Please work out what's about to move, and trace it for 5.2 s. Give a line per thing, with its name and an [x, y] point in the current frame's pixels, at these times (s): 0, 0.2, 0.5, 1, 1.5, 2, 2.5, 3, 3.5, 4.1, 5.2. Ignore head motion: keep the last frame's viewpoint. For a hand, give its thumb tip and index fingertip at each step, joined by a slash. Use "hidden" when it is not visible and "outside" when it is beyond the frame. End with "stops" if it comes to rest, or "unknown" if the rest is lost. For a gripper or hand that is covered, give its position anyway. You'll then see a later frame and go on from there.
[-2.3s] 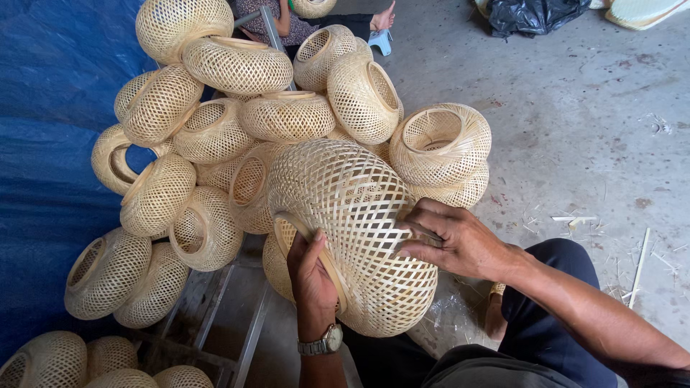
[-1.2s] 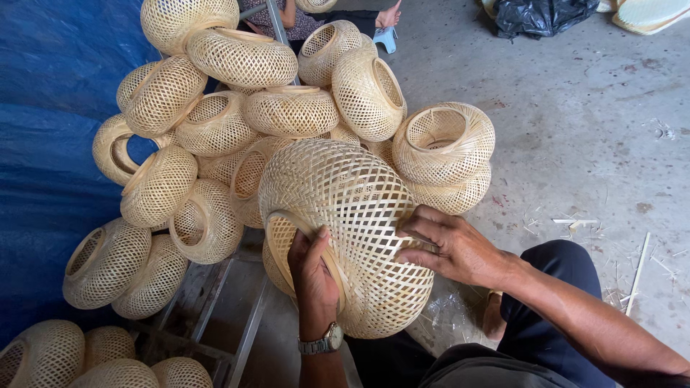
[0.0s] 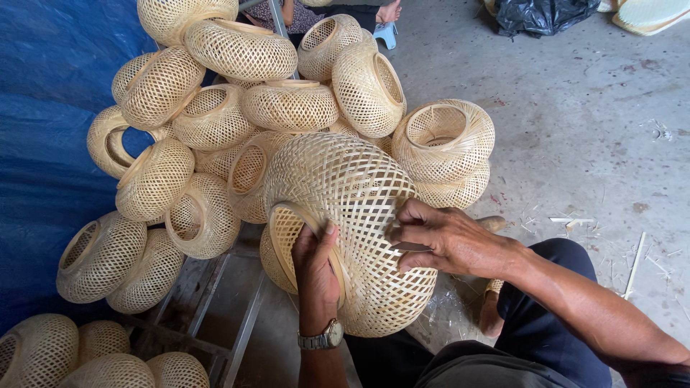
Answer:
woven bamboo lampshade: [350, 234] [348, 236] [345, 233] [342, 235] [343, 236] [334, 234] [337, 243] [315, 238] [324, 239] [341, 230] [322, 244]
knife with wooden handle: [444, 236] [439, 227] [433, 234] [439, 230] [441, 233] [445, 220] [444, 233] [460, 239] [455, 229] [450, 217] [437, 216]
left hand: [329, 224]/[332, 218] [320, 227]/[322, 219] [323, 232]/[321, 221] [334, 230]/[333, 218] [337, 229]/[335, 215] [341, 235]/[339, 222] [280, 253]/[291, 229] [302, 225]/[311, 210] [348, 240]/[349, 218] [309, 237]/[309, 219] [311, 197]/[306, 188]
right hand: [403, 276]/[388, 244] [409, 244]/[401, 216] [407, 255]/[402, 230] [401, 277]/[381, 241] [400, 275]/[386, 238] [406, 236]/[409, 180] [416, 267]/[417, 191] [414, 244]/[416, 221] [390, 242]/[390, 173] [414, 245]/[423, 176] [399, 271]/[369, 237]

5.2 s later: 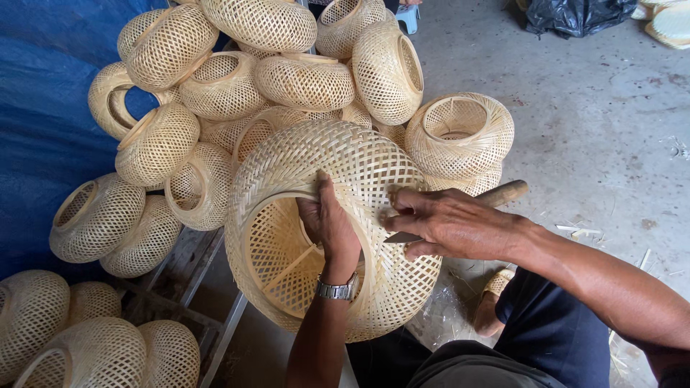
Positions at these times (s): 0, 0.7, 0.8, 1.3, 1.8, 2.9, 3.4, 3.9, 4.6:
woven bamboo lampshade: [332, 230] [334, 231] [333, 231] [328, 225] [319, 232] [321, 227] [329, 230] [350, 231] [364, 211]
knife with wooden handle: [457, 212] [454, 211] [453, 212] [479, 220] [444, 221] [464, 218] [458, 218] [484, 240] [493, 311]
left hand: [323, 180]/[319, 170] [327, 177]/[322, 167] [328, 178]/[321, 168] [320, 190]/[313, 176] [326, 197]/[322, 186] [330, 204]/[328, 191] [339, 221]/[345, 205] [318, 233]/[318, 208] [405, 205]/[405, 201]
right hand: [411, 265]/[382, 228] [409, 260]/[375, 226] [407, 259]/[371, 222] [418, 205]/[423, 175] [403, 245]/[389, 216] [401, 205]/[402, 186] [406, 232]/[406, 162] [441, 246]/[450, 182] [482, 279]/[474, 284]

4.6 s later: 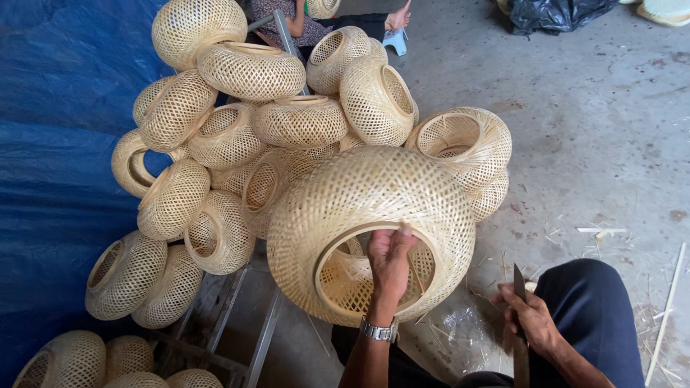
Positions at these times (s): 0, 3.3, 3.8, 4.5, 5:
woven bamboo lampshade: [371, 235] outside outside stops
knife with wooden handle: [520, 323] hidden [440, 286] [459, 294] [424, 295]
left hand: [406, 227]/[407, 222] outside [306, 310]/[291, 309] outside [338, 284]/[325, 276]
right hand: [503, 290]/[496, 296] [379, 250]/[385, 252] [430, 294]/[433, 292] [443, 289]/[437, 283] [401, 293]/[398, 298]

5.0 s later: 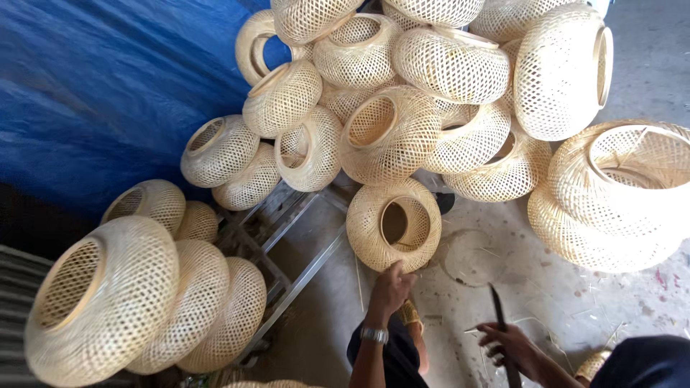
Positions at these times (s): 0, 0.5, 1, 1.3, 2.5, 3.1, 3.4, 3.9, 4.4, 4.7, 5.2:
knife with wooden handle: [505, 336] [419, 184] [409, 136] [415, 144] [435, 250] [379, 218] [383, 221] [381, 220] [423, 260] [468, 294] [429, 331]
woven bamboo lampshade: [390, 135] [390, 135] [392, 112] [395, 118] [464, 235] stops
woven bamboo lampshade: [394, 224] [394, 224] [394, 224] [394, 224] [394, 224] [371, 200] [372, 204] [359, 215] [381, 256] [427, 273] [449, 314]
left hand: [411, 276]/[399, 261] [434, 270]/[419, 248] [440, 266]/[429, 241] [437, 260]/[422, 236] [393, 236]/[377, 228] [373, 223]/[361, 222] [374, 224]/[361, 223] [354, 223]/[345, 221] [330, 277]/[318, 268] [370, 322]/[356, 288] [345, 335]/[332, 315]
right hand: [478, 321]/[470, 323] [412, 191]/[408, 163] [400, 157]/[387, 126] [406, 168]/[397, 134] [419, 240]/[422, 243] [363, 213]/[369, 212] [368, 214]/[373, 215] [367, 214]/[372, 219] [398, 256]/[398, 258] [436, 293]/[430, 282] [409, 348]/[419, 341]

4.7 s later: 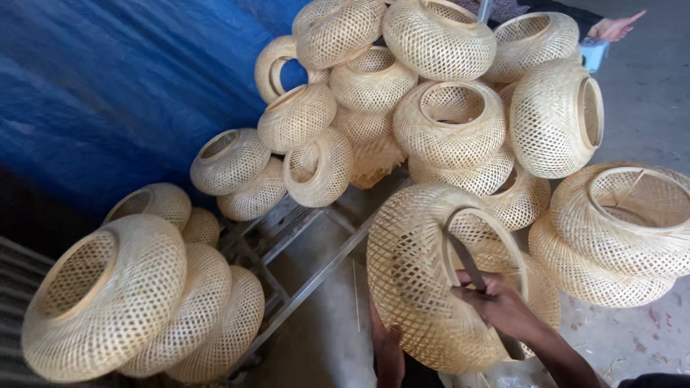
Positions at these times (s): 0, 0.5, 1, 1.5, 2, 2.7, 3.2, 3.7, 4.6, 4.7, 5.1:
knife with wooden handle: [484, 293] [455, 331] [448, 349] [467, 352] [535, 349] [642, 343] [631, 339] [632, 334] [631, 332] [630, 333] [685, 354]
woven bamboo lampshade: [447, 278] [477, 318] [518, 333] [531, 320] [508, 255] [554, 289] [529, 276] [508, 281] [506, 289] [505, 289] [531, 302]
left hand: [396, 326]/[376, 294] [371, 339]/[354, 321] [375, 338]/[362, 298] [537, 234]/[510, 241] [503, 200]/[493, 194] [557, 267]/[540, 226] [551, 281]/[497, 225] [537, 295]/[501, 248] [538, 295]/[510, 270] [534, 297]/[511, 272] [523, 300]/[511, 278]
right hand: [455, 295]/[447, 284] [438, 347]/[446, 340] [445, 364]/[436, 322] [439, 360]/[441, 337] outside/[479, 364] [599, 335]/[614, 288] [586, 334]/[605, 279] [587, 332]/[597, 275] [587, 326]/[590, 276] [587, 327]/[590, 277] [628, 342]/[609, 303]

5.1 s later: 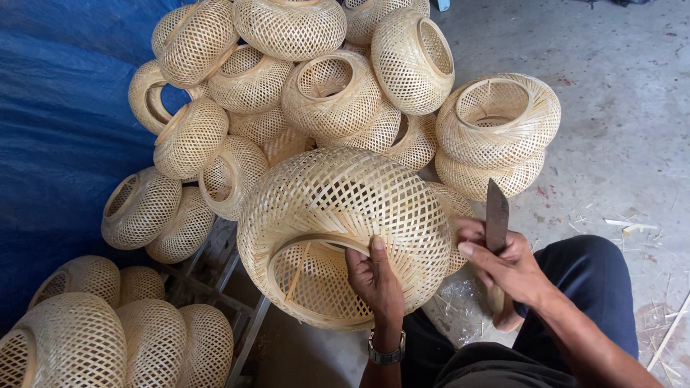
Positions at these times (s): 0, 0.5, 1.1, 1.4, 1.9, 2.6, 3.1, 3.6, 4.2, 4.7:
knife with wooden handle: [496, 250] [446, 281] [441, 287] [441, 283] [447, 279] [441, 284] [439, 284] [438, 284] [449, 277] [436, 285]
left hand: [376, 243]/[369, 228] [379, 245]/[377, 240] [375, 247]/[378, 240] [379, 247]/[381, 240] [379, 245]/[376, 238] [375, 244]/[373, 235] [375, 244]/[372, 236] [370, 242]/[362, 228] stops
right hand: [459, 254]/[447, 227] [420, 289]/[400, 241] [416, 297]/[393, 248] [419, 296]/[395, 247] [420, 289]/[402, 244] [418, 294]/[398, 242] [417, 295]/[394, 244] [417, 289]/[397, 239] [427, 282]/[402, 239] [417, 289]/[394, 244]

